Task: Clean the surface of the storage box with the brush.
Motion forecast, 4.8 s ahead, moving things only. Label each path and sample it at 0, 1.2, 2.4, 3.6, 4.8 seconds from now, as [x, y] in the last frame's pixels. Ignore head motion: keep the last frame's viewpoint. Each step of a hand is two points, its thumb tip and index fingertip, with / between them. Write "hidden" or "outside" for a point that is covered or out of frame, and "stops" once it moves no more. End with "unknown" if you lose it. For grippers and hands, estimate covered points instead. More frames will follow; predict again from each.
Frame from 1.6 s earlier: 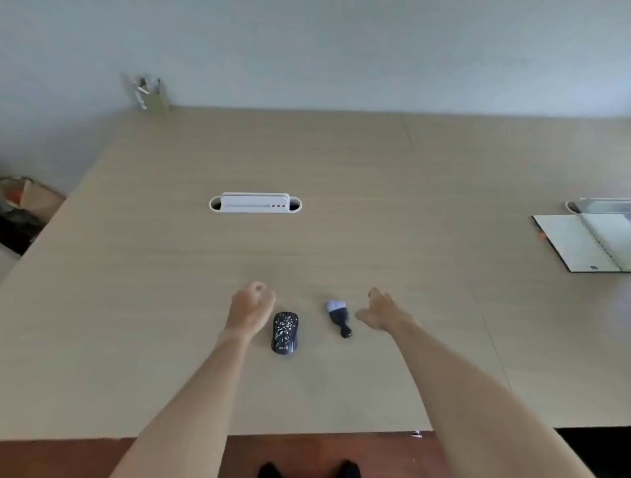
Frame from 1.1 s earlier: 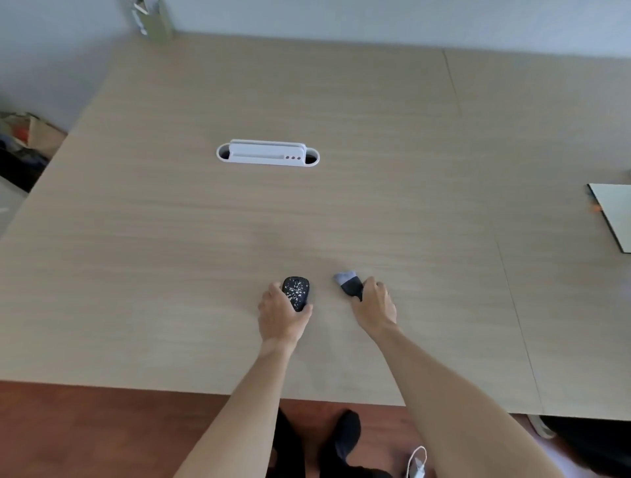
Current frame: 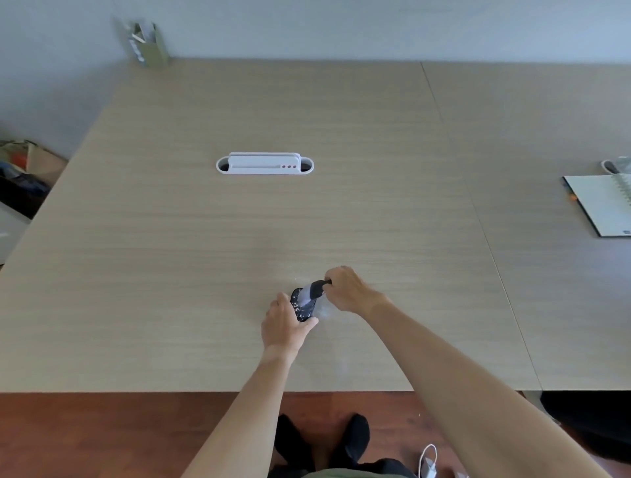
left hand: [315, 318]/[289, 307] [308, 323]/[297, 298] [296, 325]/[298, 292] [274, 307]/[299, 290] [309, 316]/[292, 287]
right hand: [337, 289]/[337, 296] [343, 287]/[336, 289] [339, 289]/[332, 294] [330, 295]/[325, 301] [327, 281]/[324, 286]

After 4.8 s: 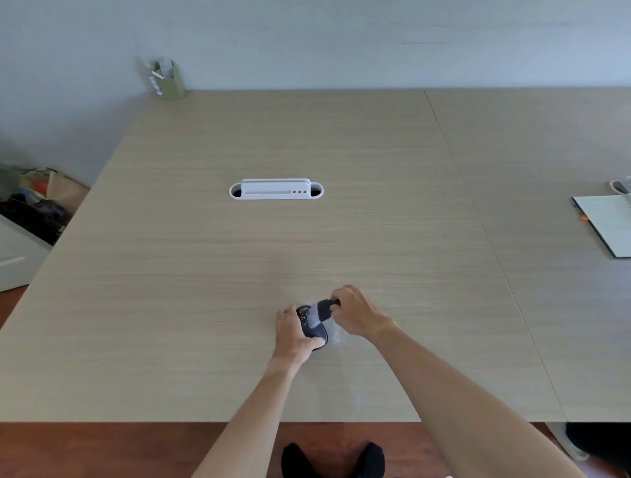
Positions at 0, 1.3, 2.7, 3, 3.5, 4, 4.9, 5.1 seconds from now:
black brush with pale bristles: [323, 309] [324, 310] [329, 305] [339, 308] [334, 300] [332, 305] [322, 307] [347, 309]
left hand: [323, 343]/[305, 312] [319, 344]/[309, 316] [308, 344]/[309, 313] [307, 346]/[310, 316] [306, 346]/[310, 313] [304, 346]/[310, 315] [294, 343]/[307, 314] [292, 344]/[306, 317]
right hand: [340, 307]/[338, 312] [342, 308]/[339, 315] [346, 307]/[344, 311] [356, 307]/[351, 307] [352, 303]/[347, 307] [350, 304]/[343, 309] [340, 307]/[340, 314] [363, 307]/[359, 306]

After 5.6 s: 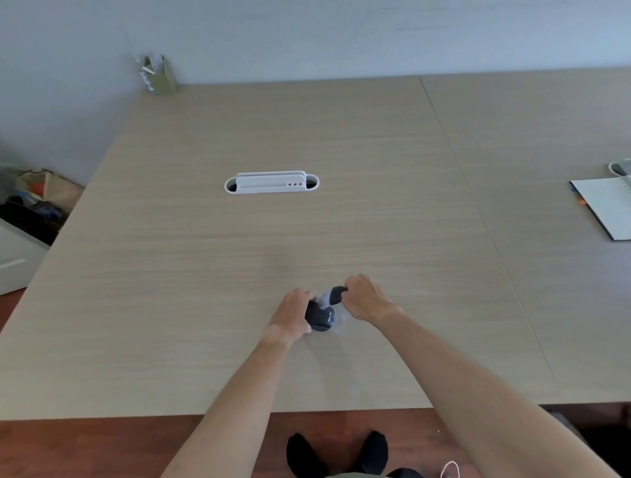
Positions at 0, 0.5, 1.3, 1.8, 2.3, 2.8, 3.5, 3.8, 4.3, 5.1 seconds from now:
black brush with pale bristles: [335, 295] [331, 298] [321, 299] [326, 306] [336, 302] [330, 299] [340, 295] [336, 295] [326, 298] [332, 308]
left hand: [306, 330]/[314, 309] [338, 325]/[307, 303] [343, 337]/[316, 302] [331, 339]/[304, 294] [330, 341]/[311, 313] [331, 342]/[311, 313] [327, 345]/[312, 328] [328, 345]/[313, 330] [327, 344]/[312, 330] [321, 346]/[314, 324]
right hand: [353, 296]/[351, 303] [352, 301]/[350, 306] [340, 299]/[339, 305] [347, 304]/[341, 310] [356, 301]/[350, 304] [351, 303]/[347, 307] [355, 295]/[351, 294] [350, 294]/[345, 292] [346, 303]/[344, 307] [352, 310]/[350, 315]

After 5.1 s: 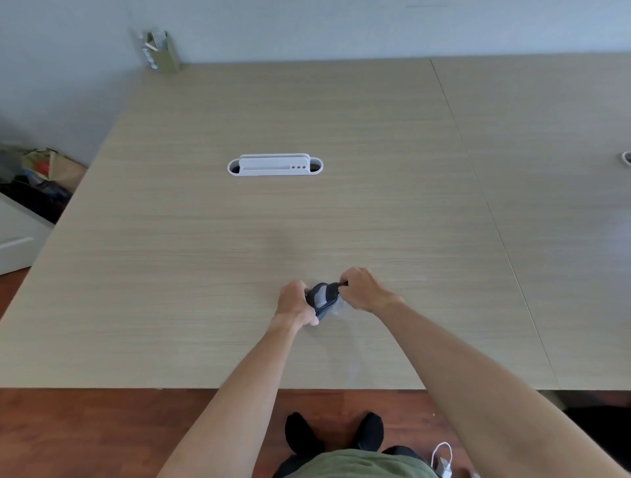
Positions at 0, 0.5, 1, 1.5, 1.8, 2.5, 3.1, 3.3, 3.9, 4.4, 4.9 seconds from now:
black brush with pale bristles: [331, 291] [342, 283] [340, 279] [327, 297] [328, 296] [335, 289] [336, 304] [332, 298] [336, 274] [319, 277] [345, 298]
left hand: [320, 327]/[313, 306] [309, 326]/[312, 306] [306, 325]/[306, 311] [306, 320]/[300, 292] [309, 323]/[313, 286] [310, 332]/[308, 298] [313, 332]/[305, 296] [316, 331]/[305, 297] [325, 318]/[300, 293] [325, 320]/[301, 293] [325, 325]/[312, 289]
right hand: [352, 293]/[350, 298] [357, 283]/[354, 281] [355, 283]/[353, 288] [346, 299]/[346, 306] [347, 293]/[344, 296] [350, 287]/[347, 286] [352, 302]/[351, 304] [348, 298]/[349, 302] [346, 275]/[347, 276] [338, 280]/[340, 286] [361, 300]/[358, 304]

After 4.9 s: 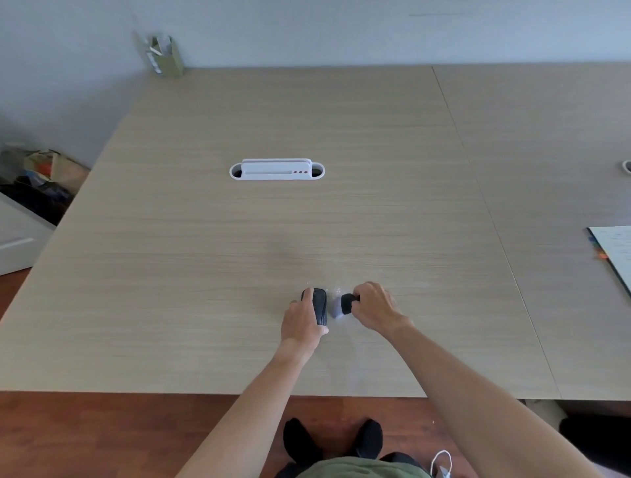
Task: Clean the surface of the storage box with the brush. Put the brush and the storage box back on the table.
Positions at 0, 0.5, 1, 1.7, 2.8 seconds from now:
black brush with pale bristles: [346, 304] [319, 306] [336, 310] [349, 307] [351, 305]
right hand: [362, 307]/[359, 311] [337, 308]/[341, 314] [355, 316]/[357, 318] [361, 323]/[359, 327] [343, 328]/[358, 334]

